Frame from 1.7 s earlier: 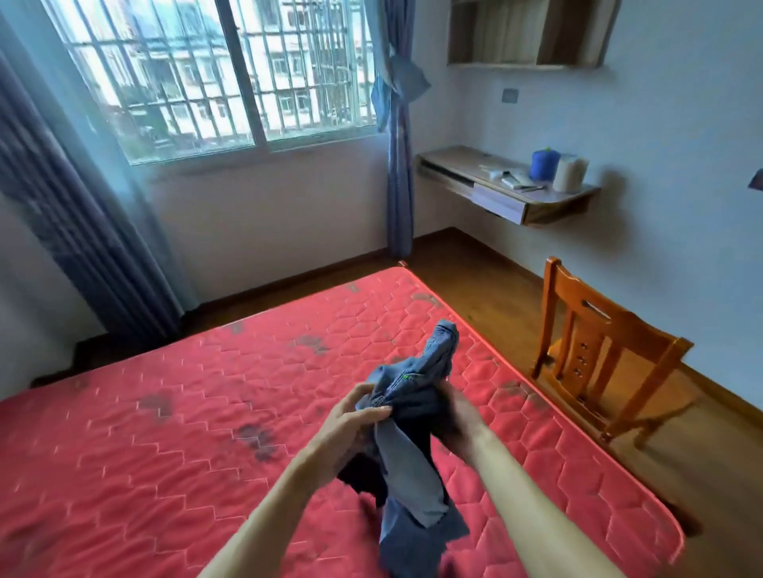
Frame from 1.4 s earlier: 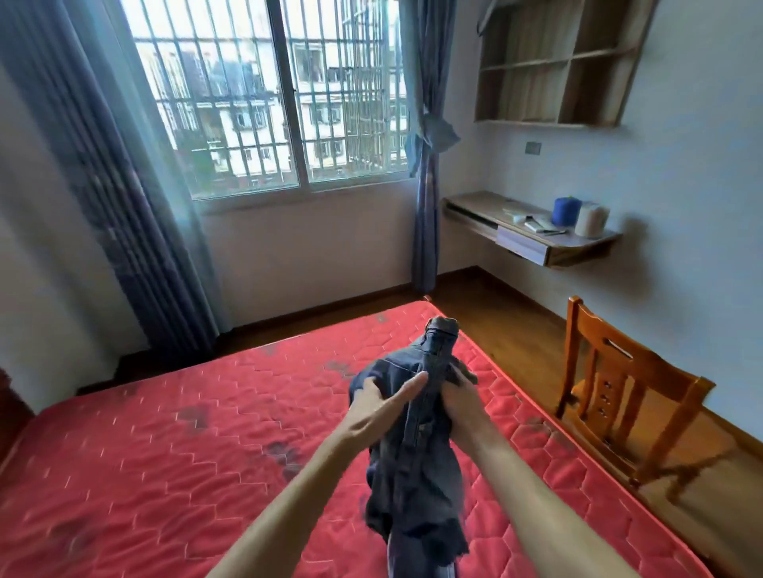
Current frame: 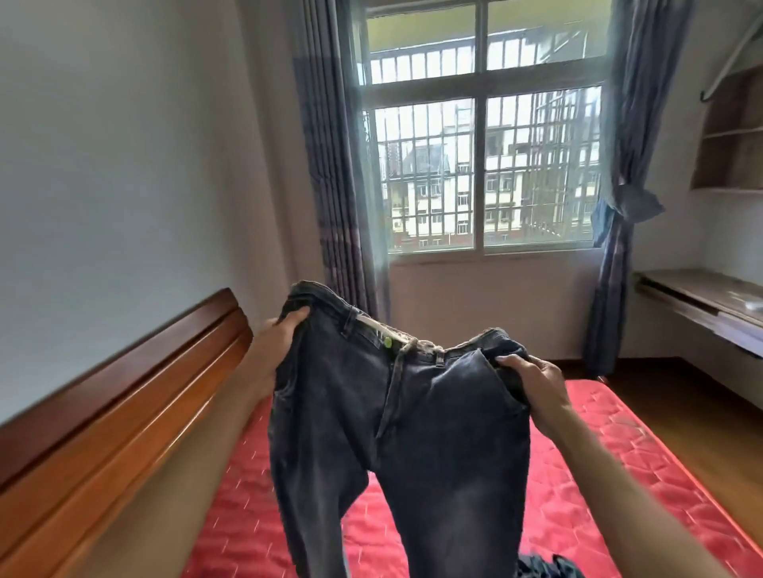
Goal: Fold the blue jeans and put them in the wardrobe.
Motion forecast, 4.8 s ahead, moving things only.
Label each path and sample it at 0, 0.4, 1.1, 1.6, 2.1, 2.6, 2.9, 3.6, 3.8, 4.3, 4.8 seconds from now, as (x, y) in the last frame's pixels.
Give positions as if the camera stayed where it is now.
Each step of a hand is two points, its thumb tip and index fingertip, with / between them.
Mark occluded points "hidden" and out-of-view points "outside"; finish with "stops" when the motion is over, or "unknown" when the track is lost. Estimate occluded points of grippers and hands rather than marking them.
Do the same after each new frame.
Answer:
blue jeans: (399, 447) (340, 467) outside outside outside outside outside outside outside outside outside
left hand: (313, 299)/(314, 322) (275, 333)/(271, 334) outside/(114, 530) (230, 486)/(232, 466) (298, 497)/(295, 490) (323, 482)/(312, 461) (340, 531)/(337, 514) outside outside outside outside
right hand: (499, 361)/(495, 360) (471, 390)/(455, 373) (478, 515)/(478, 518) (395, 462)/(398, 461) (390, 491)/(388, 484) (386, 478)/(395, 458) (367, 530)/(378, 514) outside outside outside outside

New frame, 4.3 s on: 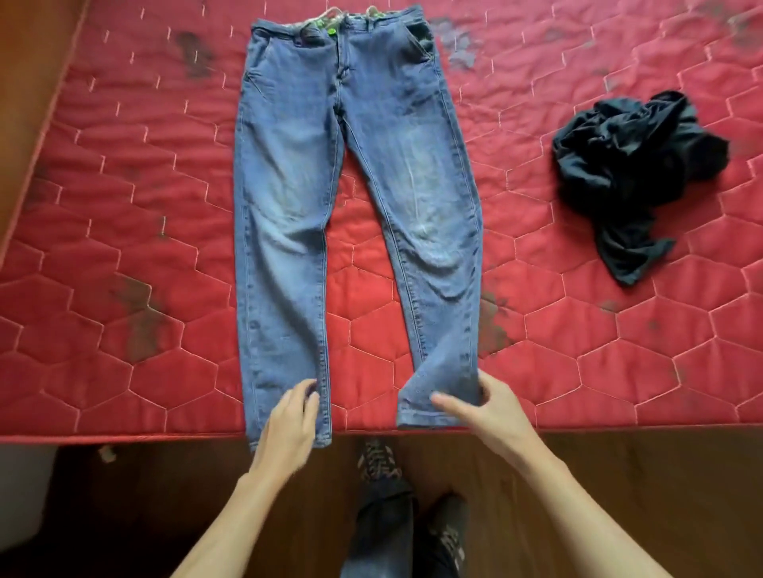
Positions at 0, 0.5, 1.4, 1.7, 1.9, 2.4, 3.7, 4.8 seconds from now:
blue jeans: (352, 203) (345, 199) (352, 222) (350, 233) (349, 235) (351, 240) (329, 244) (305, 247)
left hand: (311, 393)/(315, 380) (306, 358)/(323, 357) (256, 418)/(265, 408) (262, 430)/(268, 433) (258, 417)/(235, 447) (294, 257)/(285, 253) (258, 91)/(262, 86) (235, 105)/(236, 123)
right hand: (437, 402)/(441, 385) (374, 391)/(368, 316) (294, 398)/(324, 390) (309, 414)/(314, 400) (316, 402)/(324, 391) (337, 279)/(337, 276) (330, 95)/(326, 109) (318, 106)/(309, 101)

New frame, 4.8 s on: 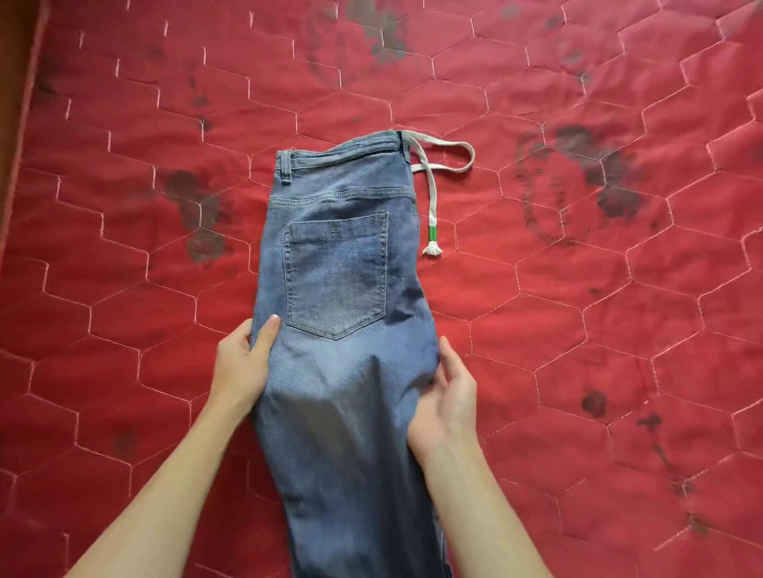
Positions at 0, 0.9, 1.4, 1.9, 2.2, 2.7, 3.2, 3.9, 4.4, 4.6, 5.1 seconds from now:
blue jeans: (349, 375) (357, 353) (376, 338) (388, 352) (393, 394) (396, 470) (400, 570) outside outside outside (394, 461)
left hand: (276, 318)/(279, 341) (298, 229)/(272, 223) (401, 223)/(389, 179) (402, 211)/(384, 170) (397, 344)/(378, 305) outside outside outside outside outside outside
right hand: (424, 339)/(407, 329) (442, 307)/(415, 306) (446, 306)/(427, 302) (424, 440)/(425, 430) (449, 541)/(455, 538) outside outside outside outside outside outside

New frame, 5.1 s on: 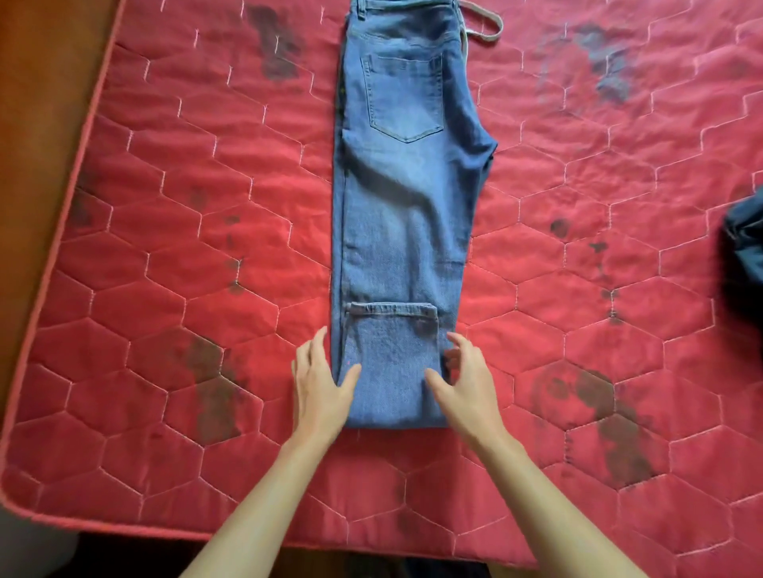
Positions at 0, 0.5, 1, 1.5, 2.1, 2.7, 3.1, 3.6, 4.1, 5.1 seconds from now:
blue jeans: (405, 220) (403, 264) (412, 352) (412, 278) (412, 296) (412, 389) (403, 326) (400, 330) (396, 446) (385, 319)
left hand: (356, 367)/(325, 327) (356, 436)/(318, 398) (333, 555)/(374, 532) (362, 331)/(376, 345) (377, 412)/(341, 399) (319, 471)/(360, 481) (362, 346)/(340, 333) (355, 373)/(324, 372) (327, 480)/(307, 463) (381, 325)/(386, 288)
right hand: (427, 377)/(445, 338) (433, 442)/(449, 471) (469, 547)/(480, 498) (449, 359)/(450, 340) (450, 420)/(473, 405) (503, 486)/(467, 475) (456, 350)/(459, 321) (434, 405)/(484, 364) (471, 501)/(499, 467) (414, 304)/(406, 275)

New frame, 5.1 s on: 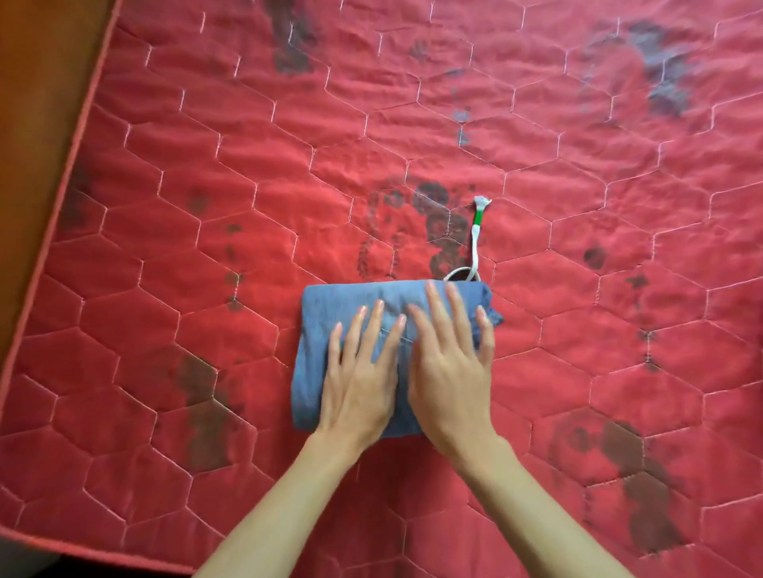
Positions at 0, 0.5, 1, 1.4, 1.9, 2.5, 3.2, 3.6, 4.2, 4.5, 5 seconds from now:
blue jeans: (393, 355) (394, 357) (394, 353) (388, 357) (374, 381) (362, 410) hidden hidden hidden hidden hidden
left hand: (389, 359)/(396, 318) (402, 362)/(390, 317) (389, 363)/(383, 316) (391, 358)/(374, 316) (357, 328)/(297, 325) (343, 347)/(327, 381) unknown
right hand: (427, 344)/(420, 309) (488, 348)/(505, 313) (394, 355)/(408, 318) (436, 325)/(478, 304) (440, 345)/(454, 349) (435, 335)/(425, 379) unknown

